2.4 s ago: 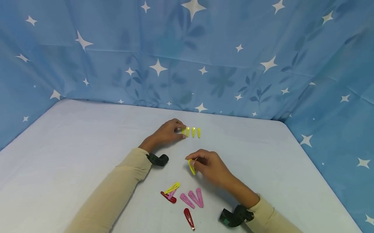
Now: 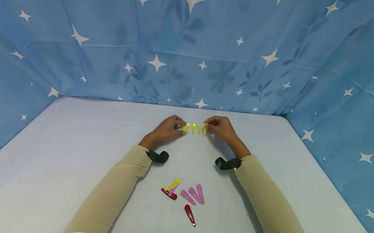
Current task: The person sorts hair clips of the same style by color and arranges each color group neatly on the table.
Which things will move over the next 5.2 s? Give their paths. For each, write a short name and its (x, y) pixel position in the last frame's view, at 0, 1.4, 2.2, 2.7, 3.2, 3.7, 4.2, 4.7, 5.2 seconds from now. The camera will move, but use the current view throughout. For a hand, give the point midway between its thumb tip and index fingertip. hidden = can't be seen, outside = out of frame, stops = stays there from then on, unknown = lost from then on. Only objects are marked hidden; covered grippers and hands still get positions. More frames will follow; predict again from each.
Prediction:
right hand: (208, 125) (206, 124) (199, 128) (193, 142) (187, 157) (181, 171) (177, 181) (178, 186) (179, 185)

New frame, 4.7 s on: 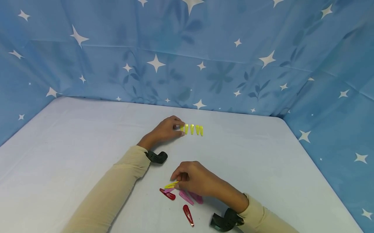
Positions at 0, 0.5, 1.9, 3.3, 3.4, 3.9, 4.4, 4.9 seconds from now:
yellow hair clip: (172, 185) (171, 183) (179, 168) (202, 141) (204, 140) (207, 134) (207, 131) (207, 131)
right hand: (176, 185) (177, 184) (181, 162) (205, 136) (207, 134) (210, 129) stops

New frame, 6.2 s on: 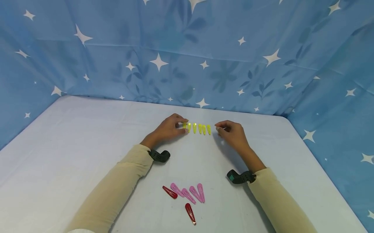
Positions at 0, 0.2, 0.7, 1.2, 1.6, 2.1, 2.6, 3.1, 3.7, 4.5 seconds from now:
pink hair clip: (176, 190) (176, 190) (176, 190) (176, 190) (176, 190) (176, 190) (179, 191) (181, 189) (180, 175) (179, 161)
pink hair clip: (201, 192) (201, 192) (201, 192) (201, 192) (201, 192) (201, 192) (201, 191) (200, 191) (204, 183) (207, 168)
left hand: (190, 126) (191, 124) (188, 126) (192, 147) (185, 171) (184, 189) (181, 191) (183, 191) (183, 175) (185, 157)
right hand: (219, 127) (217, 134) (212, 148) (207, 168) (204, 182) (201, 189) (201, 191) (201, 190) (204, 184) (207, 167)

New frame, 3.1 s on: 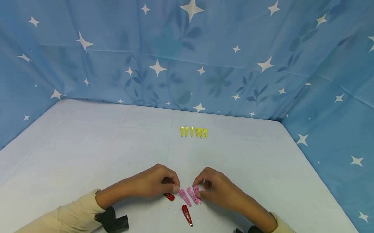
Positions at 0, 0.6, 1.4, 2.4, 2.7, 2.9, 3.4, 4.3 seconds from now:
pink hair clip: (178, 191) (177, 177) (176, 163) (181, 145) (182, 146) (183, 146) (182, 144) (181, 144)
pink hair clip: (197, 192) (201, 185) (203, 170) (197, 154) (192, 151) (190, 148) (190, 144) (187, 143)
left hand: (180, 192) (180, 177) (182, 159) (188, 142) (188, 139) (189, 140) (186, 139) (185, 143)
right hand: (197, 192) (201, 185) (203, 169) (199, 153) (195, 149) (194, 145) (193, 141) (191, 140)

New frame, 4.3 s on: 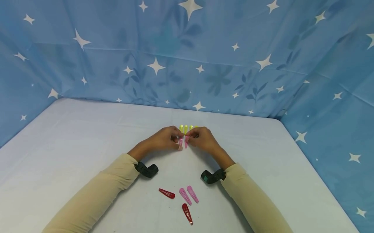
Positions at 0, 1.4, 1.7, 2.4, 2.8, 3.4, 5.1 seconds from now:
right hand: (190, 139) (191, 141) (190, 140) (191, 139) (194, 150) (196, 174) (193, 192)

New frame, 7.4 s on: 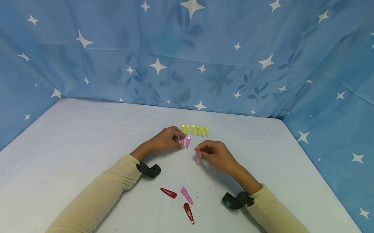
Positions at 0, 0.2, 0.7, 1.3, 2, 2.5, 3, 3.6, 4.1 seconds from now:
pink hair clip: (198, 156) (198, 153) (196, 148) (194, 143) stops
right hand: (200, 153) (200, 150) (198, 144) (196, 140) (197, 140) (197, 140) (198, 142) (203, 147) (204, 155)

